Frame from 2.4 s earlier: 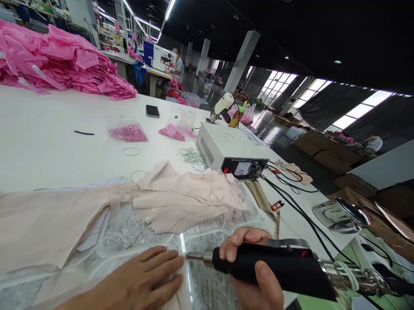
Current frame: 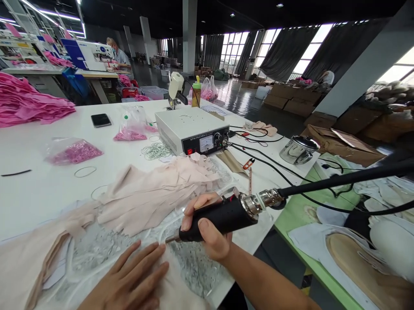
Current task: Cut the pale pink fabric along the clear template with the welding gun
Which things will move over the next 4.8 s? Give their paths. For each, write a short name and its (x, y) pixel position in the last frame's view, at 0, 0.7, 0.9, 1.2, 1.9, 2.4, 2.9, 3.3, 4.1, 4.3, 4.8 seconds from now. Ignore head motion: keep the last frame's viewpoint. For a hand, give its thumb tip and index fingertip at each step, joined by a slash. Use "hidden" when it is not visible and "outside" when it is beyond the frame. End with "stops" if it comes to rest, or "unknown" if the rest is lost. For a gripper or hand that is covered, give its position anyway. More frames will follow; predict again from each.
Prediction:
black ultrasonic welding gun: (221, 218) (221, 215) (220, 215) (219, 215) (224, 221) (228, 219) (234, 220) (232, 223) (232, 220) (228, 225) (231, 226)
pale pink fabric piece: (146, 284) (148, 283) (147, 283) (145, 284) (139, 287) (141, 286) (140, 287) (140, 289) (141, 290) (142, 291) (136, 286)
left hand: (156, 291)/(172, 264) (159, 291)/(173, 271) (159, 291)/(173, 271) (158, 292)/(173, 270) (157, 299)/(174, 274) (157, 298)/(174, 271) (157, 297)/(176, 273) (156, 297)/(176, 273) (158, 300)/(177, 272) (159, 297)/(177, 270) (163, 307)/(177, 288)
right hand: (199, 221)/(199, 210) (200, 218)/(198, 209) (200, 217)/(196, 211) (199, 218)/(197, 207) (208, 227)/(203, 216) (210, 227)/(205, 216) (219, 228)/(212, 217) (218, 233)/(211, 221) (216, 228)/(210, 214) (209, 234)/(204, 220) (212, 234)/(207, 219)

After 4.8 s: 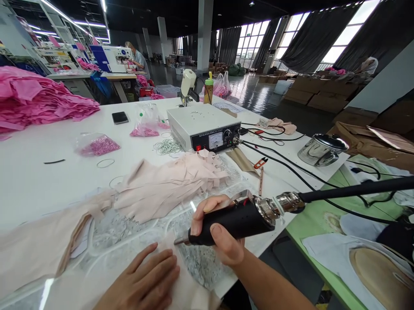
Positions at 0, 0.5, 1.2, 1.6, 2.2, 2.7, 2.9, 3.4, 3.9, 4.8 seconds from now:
black ultrasonic welding gun: (232, 222) (232, 224) (233, 222) (244, 228) (252, 242) (251, 241) (256, 238) (250, 242) (246, 237) (225, 223)
pale pink fabric piece: (142, 267) (126, 284) (142, 270) (130, 279) (130, 281) (132, 279) (132, 278) (131, 278) (133, 275) (124, 279)
left hand: (165, 290)/(179, 275) (165, 296)/(185, 281) (175, 297)/(187, 285) (175, 300)/(187, 286) (175, 306)/(189, 284) (176, 304)/(189, 285) (176, 305)/(189, 286) (176, 300)/(189, 285) (174, 302)/(189, 285) unknown
right hand: (211, 227)/(209, 213) (214, 225)/(210, 213) (213, 225)/(210, 210) (231, 232)/(222, 217) (235, 253)/(224, 235) (233, 251)/(223, 231) (236, 247)/(226, 230) (229, 254)/(221, 235) (227, 244)/(220, 228) (196, 231)/(197, 211)

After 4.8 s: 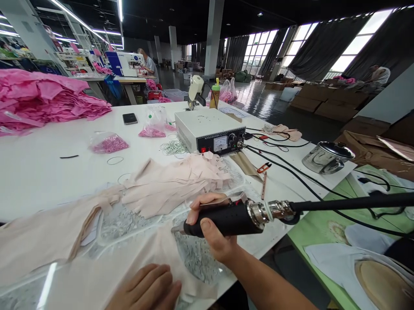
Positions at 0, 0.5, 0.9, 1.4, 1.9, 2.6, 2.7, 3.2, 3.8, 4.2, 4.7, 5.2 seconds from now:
black ultrasonic welding gun: (228, 219) (233, 228) (230, 226) (212, 221) (224, 229) (228, 223) (228, 223) (228, 224) (231, 219) (230, 218) stops
pale pink fabric piece: (129, 268) (124, 270) (122, 275) (109, 269) (113, 267) (118, 264) (115, 264) (118, 262) (128, 250) (123, 252) (122, 253) (126, 250)
right hand: (201, 224)/(202, 206) (209, 224)/(207, 209) (206, 222)/(205, 210) (189, 219)/(193, 205) (200, 224)/(200, 210) (205, 217)/(205, 206) (206, 217)/(205, 206) (205, 214)/(205, 205) (205, 213)/(210, 204) stops

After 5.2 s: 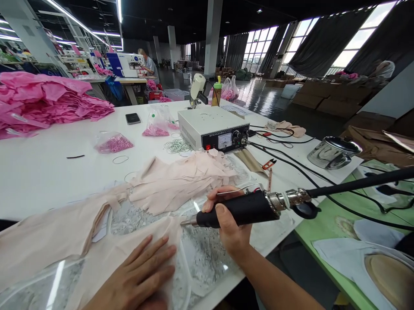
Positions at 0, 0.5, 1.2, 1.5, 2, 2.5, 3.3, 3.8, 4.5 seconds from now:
black ultrasonic welding gun: (241, 209) (241, 210) (241, 210) (241, 210) (241, 210) (237, 217) (235, 232) (224, 241) (223, 246)
pale pink fabric piece: (136, 245) (135, 246) (133, 252) (134, 248) (135, 248) (127, 262) (128, 258) (131, 259) (131, 256)
left hand: (165, 301)/(175, 269) (168, 303)/(177, 270) (163, 304)/(172, 278) (165, 303)/(167, 285) (165, 304)/(167, 284) outside/(168, 291) outside/(169, 293) outside/(168, 294) outside/(170, 290)
right hand: (217, 205)/(223, 197) (218, 205)/(223, 196) (217, 204)/(218, 197) (217, 205)/(221, 196) (218, 205)/(221, 196) (217, 207)/(216, 199) (227, 228)/(217, 221) (213, 240)/(204, 233) (210, 249)/(202, 240)

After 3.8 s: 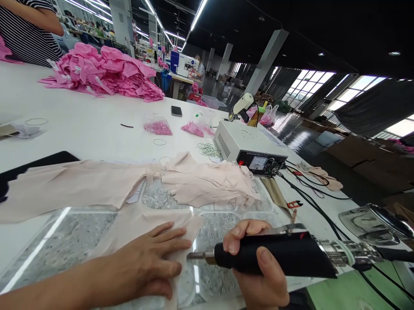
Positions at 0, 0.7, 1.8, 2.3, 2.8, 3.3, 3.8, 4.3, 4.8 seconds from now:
black ultrasonic welding gun: (277, 254) (276, 257) (293, 260) (278, 247) (280, 249) (283, 252) (283, 253) (284, 253) (281, 255)
pale pink fabric piece: (152, 229) (151, 226) (151, 229) (151, 230) (165, 228) (162, 223) (165, 224) (164, 223) (162, 223)
left hand: (171, 296)/(174, 277) (168, 295)/(176, 275) (171, 292)/(179, 275) (173, 267)/(178, 272) (174, 294)/(192, 292) (167, 288)/(183, 288) (174, 308)/(185, 308) unknown
right hand: (264, 248)/(251, 237) (260, 254)/(250, 243) (269, 245)/(263, 234) (253, 233)/(251, 225) unknown

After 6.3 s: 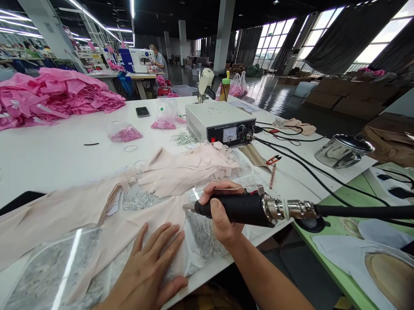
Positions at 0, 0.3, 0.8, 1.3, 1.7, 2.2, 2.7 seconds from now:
black ultrasonic welding gun: (237, 208) (236, 211) (246, 208) (239, 232) (234, 231) (232, 233) (236, 237)
pale pink fabric piece: (142, 224) (138, 228) stops
left hand: (184, 268)/(184, 235) (184, 272)/(183, 235) (186, 273)/(184, 236) (188, 275)/(184, 237) (189, 274)/(184, 237) (189, 276)/(184, 238) (188, 272)/(185, 237)
right hand: (208, 201)/(215, 190) (212, 200)/(216, 189) (227, 200)/(224, 191) (228, 232)/(218, 221) (223, 231)/(213, 221) (217, 231)/(210, 226) (224, 240)/(215, 229)

